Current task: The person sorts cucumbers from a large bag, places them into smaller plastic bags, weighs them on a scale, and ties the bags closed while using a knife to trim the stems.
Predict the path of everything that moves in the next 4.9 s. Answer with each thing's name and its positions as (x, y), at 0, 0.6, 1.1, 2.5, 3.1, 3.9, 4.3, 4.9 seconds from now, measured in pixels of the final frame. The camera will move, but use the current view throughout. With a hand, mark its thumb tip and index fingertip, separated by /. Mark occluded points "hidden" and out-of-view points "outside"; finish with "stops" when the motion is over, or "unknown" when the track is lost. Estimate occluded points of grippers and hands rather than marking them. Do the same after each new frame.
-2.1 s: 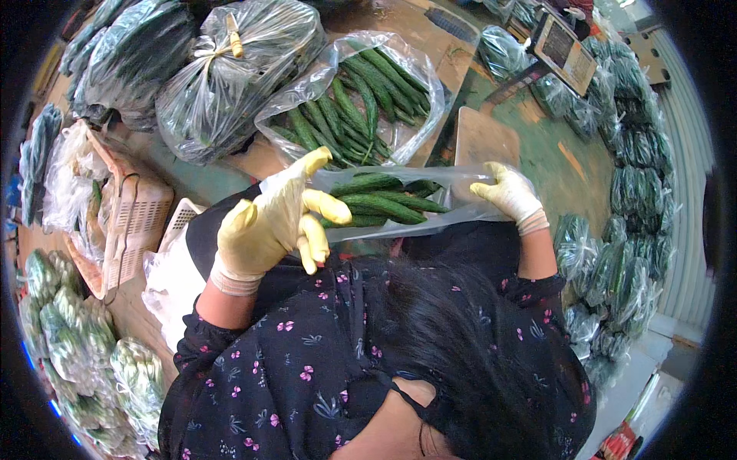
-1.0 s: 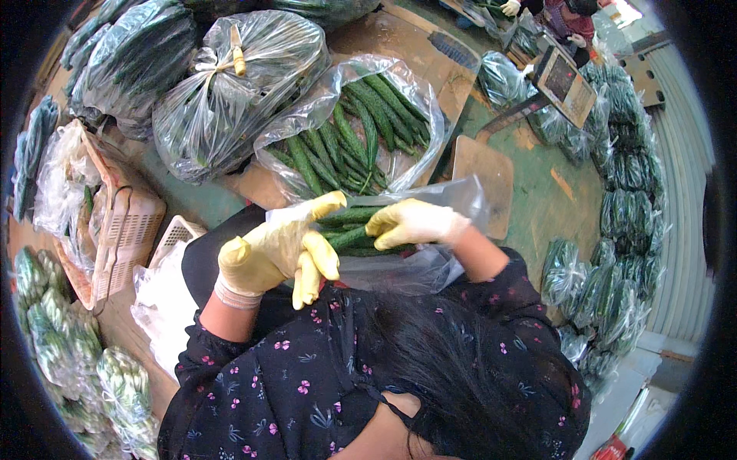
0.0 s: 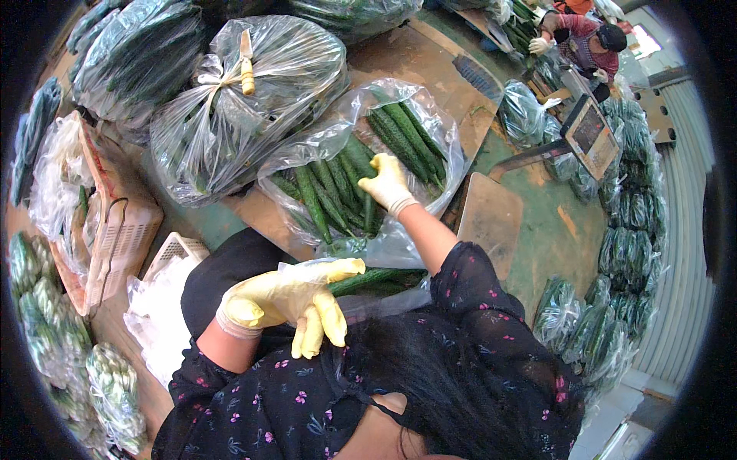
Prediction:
small clear bag of cucumbers: (382, 282) (382, 268) (380, 280) (376, 310) (376, 284) (384, 256) (381, 263) (379, 289)
green cucumber: (424, 132) (412, 123) (418, 149) (382, 265) hidden hidden hidden hidden
green cucumber: hidden hidden hidden hidden (404, 128) (403, 133) (402, 144) (375, 245)
left hand: (241, 318)/(354, 270) (243, 312)/(352, 263) (236, 310)/(355, 257) (210, 301)/(321, 226) (219, 312)/(337, 240) (232, 283)/(343, 231) (228, 287)/(344, 231) (211, 287)/(321, 212)
right hand: (362, 181)/(374, 162) (410, 173)/(426, 130) (440, 172)/(406, 163) (421, 285)/(419, 258) (421, 169)/(430, 149) (417, 163)/(422, 159) (407, 172)/(410, 179) (398, 274)/(389, 258)

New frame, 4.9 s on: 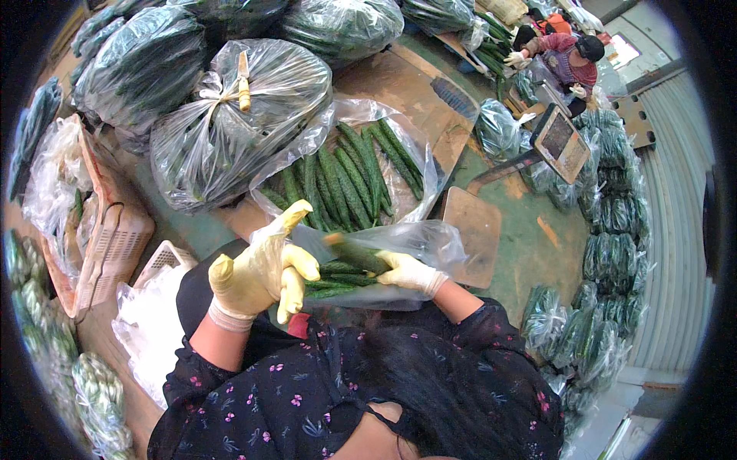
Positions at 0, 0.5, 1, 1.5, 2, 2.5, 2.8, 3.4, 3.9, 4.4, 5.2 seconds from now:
small clear bag of cucumbers: (359, 271) (361, 264) (360, 264) (362, 268) (355, 260) (357, 256) (357, 260) (364, 277) (354, 303) (378, 321) (360, 311)
large open bag of cucumbers: (348, 172) (348, 172) (333, 176) (348, 176) stops
green cucumber: (357, 253) (360, 264) (356, 264) (361, 271) (352, 255) (356, 251) (355, 255) (360, 283) hidden hidden hidden
green cucumber: hidden hidden hidden hidden (383, 163) (383, 163) (386, 163) (384, 187) (380, 268) (431, 312) hidden
green cucumber: hidden hidden hidden (396, 158) (396, 165) (402, 156) (395, 163) (402, 184) (404, 251) (435, 288) (401, 211)
left hand: (212, 263)/(307, 209) (214, 271)/(320, 225) (222, 274)/(322, 225) (227, 276)/(322, 227) (223, 274)/(320, 231) (224, 270)/(320, 227) (229, 269)/(321, 225) (229, 264)/(317, 217) (234, 252)/(303, 211) (280, 342)/(339, 261) (293, 383)/(359, 311)
right hand: (380, 280)/(371, 266) (414, 152)/(434, 133) (412, 132)/(407, 131) (444, 134)/(447, 127) (404, 184)/(409, 177) (398, 171)/(403, 162) (386, 185)/(386, 186) (423, 228)/(405, 217) (444, 322)/(427, 282) (452, 320)/(441, 310) (434, 268)/(424, 236)

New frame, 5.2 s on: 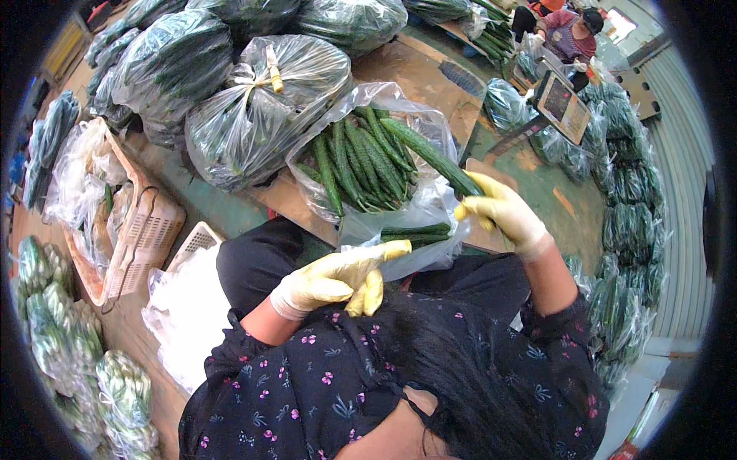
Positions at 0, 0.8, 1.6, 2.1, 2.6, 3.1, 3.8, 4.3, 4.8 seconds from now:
small clear bag of cucumbers: (405, 236) (421, 242) (539, 216) (513, 220) (508, 216) (514, 217) stops
large open bag of cucumbers: (371, 155) (371, 155) (371, 155) (371, 155) (371, 155) (371, 155) (386, 156) (380, 155) (376, 151)
left hand: (347, 296)/(403, 242) (370, 289)/(422, 239) (594, 120)/(589, 141) (514, 177)/(511, 183) (501, 177)/(496, 172) (468, 165)/(461, 158) (309, 133)/(317, 139) (304, 129)/(310, 130) (302, 130)/(309, 131)
right hand: (466, 204)/(454, 182) (498, 233)/(500, 223) (647, 222)/(644, 204) (575, 246)/(577, 237) (551, 243)/(571, 244) (563, 252)/(585, 253) (458, 194)/(456, 175) (410, 196)/(410, 189) (405, 187)/(412, 193)

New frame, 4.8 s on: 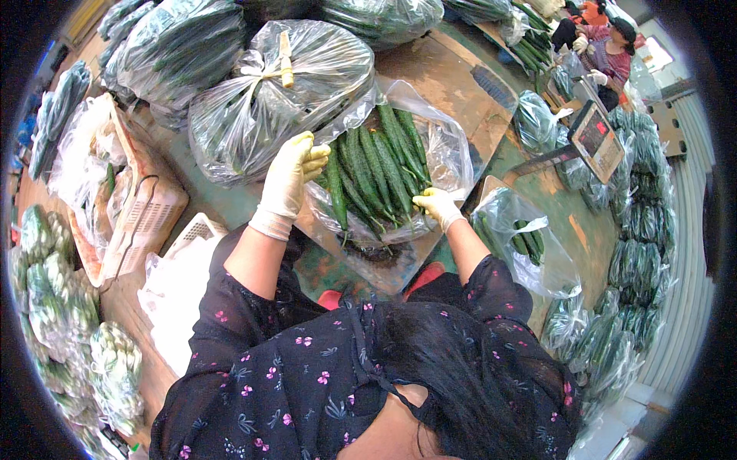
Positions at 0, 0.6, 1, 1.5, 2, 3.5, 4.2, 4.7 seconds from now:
long cucumber with a blemish: (401, 167) (413, 178) (401, 172) (380, 184) (354, 164) (412, 178) (388, 187) (378, 187)
left hand: (305, 138)/(314, 136) (335, 139)/(343, 140) (361, 152)/(368, 154) (366, 155)/(374, 149) (365, 159)/(375, 159) (383, 136)/(387, 140) (391, 169)/(424, 151) (369, 139)/(381, 136)
right hand: (414, 199)/(420, 205) (441, 209)/(426, 212) (442, 234)/(412, 234) (418, 241)/(388, 247) (401, 205)/(388, 220) (438, 246)/(443, 213) (420, 277)/(433, 273) (419, 270)/(431, 267)

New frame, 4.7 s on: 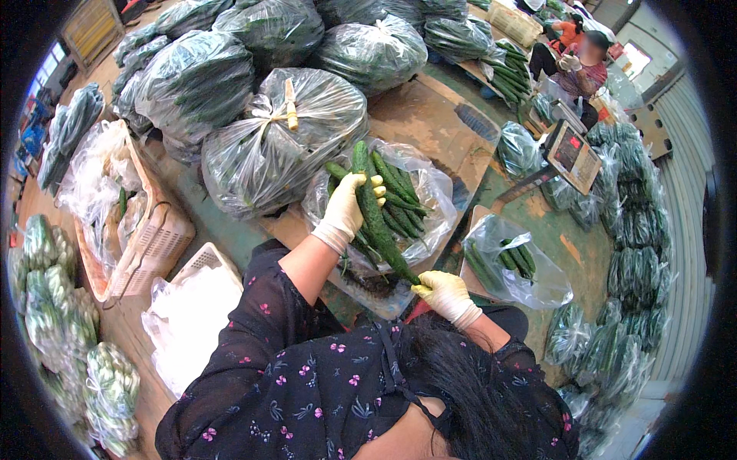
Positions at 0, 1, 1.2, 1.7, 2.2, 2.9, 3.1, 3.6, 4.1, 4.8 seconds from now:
knife with a yellow handle: (291, 103) (291, 103) (291, 103) (291, 103) (291, 103) (291, 103) (287, 105) (329, 99) (368, 190) (384, 183)
long cucumber with a blemish: (373, 216) (370, 220) (368, 223) (378, 226) (377, 226) (310, 211) (300, 214) (313, 211) (357, 213) (381, 223)
left hand: (364, 174)/(374, 172) (337, 156)/(372, 171) (337, 157)/(369, 168) (369, 183)/(384, 188) (389, 207)/(395, 198) (311, 186)/(306, 179) (306, 194)/(300, 189) (320, 189)/(315, 184) (367, 196)/(366, 185) (392, 201)/(395, 192)
right hand: (414, 290)/(425, 288) (407, 300)/(418, 296) (408, 300)/(419, 295) (406, 305)/(417, 300) (417, 222)/(414, 211) (331, 133)/(334, 128) (302, 126)/(314, 115) (356, 109)/(336, 108) (408, 205)/(400, 187) (420, 193)/(420, 190)

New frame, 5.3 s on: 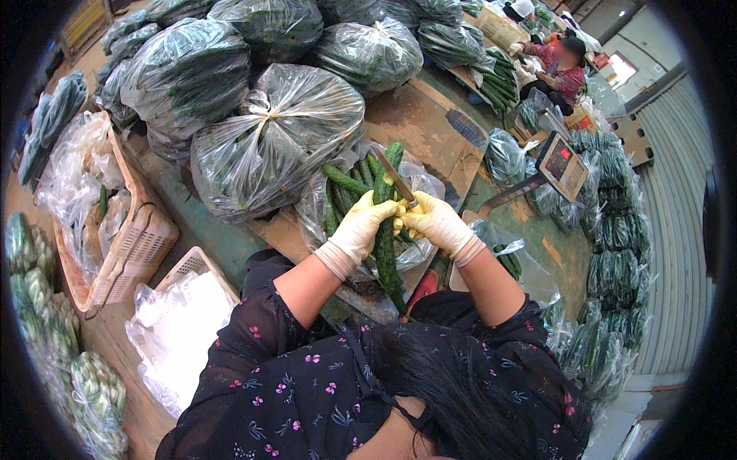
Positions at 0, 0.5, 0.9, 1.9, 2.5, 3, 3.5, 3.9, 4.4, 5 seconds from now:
knife with a yellow handle: (398, 184) (406, 194) (410, 198) (416, 173) (385, 119) (403, 245) (435, 193) (427, 201) (390, 206) (406, 216)
long cucumber with a blemish: (385, 230) (378, 226) (377, 227) (370, 267) (359, 242) (362, 224) (418, 199) (415, 208) (414, 203) hidden
slender green cucumber: (349, 182) (349, 182) (349, 182) (349, 182) (349, 182) (349, 182) (378, 192) (371, 196) (361, 186) (374, 183)
left hand: (397, 204)/(399, 195) (396, 206)/(397, 202) (400, 206)/(401, 204) (411, 236)/(408, 229) (359, 182)/(373, 201) (332, 169)/(346, 180) (342, 169)/(342, 170) (324, 163)/(328, 167) stops
right hand: (400, 217)/(399, 209) (421, 215)/(422, 204) (422, 216)/(425, 206) (416, 180)/(421, 183) (379, 147)/(371, 136) (387, 277)/(384, 262) (421, 213)/(423, 217) (421, 216)/(422, 207) (387, 223)/(390, 209) (402, 232)/(407, 226)

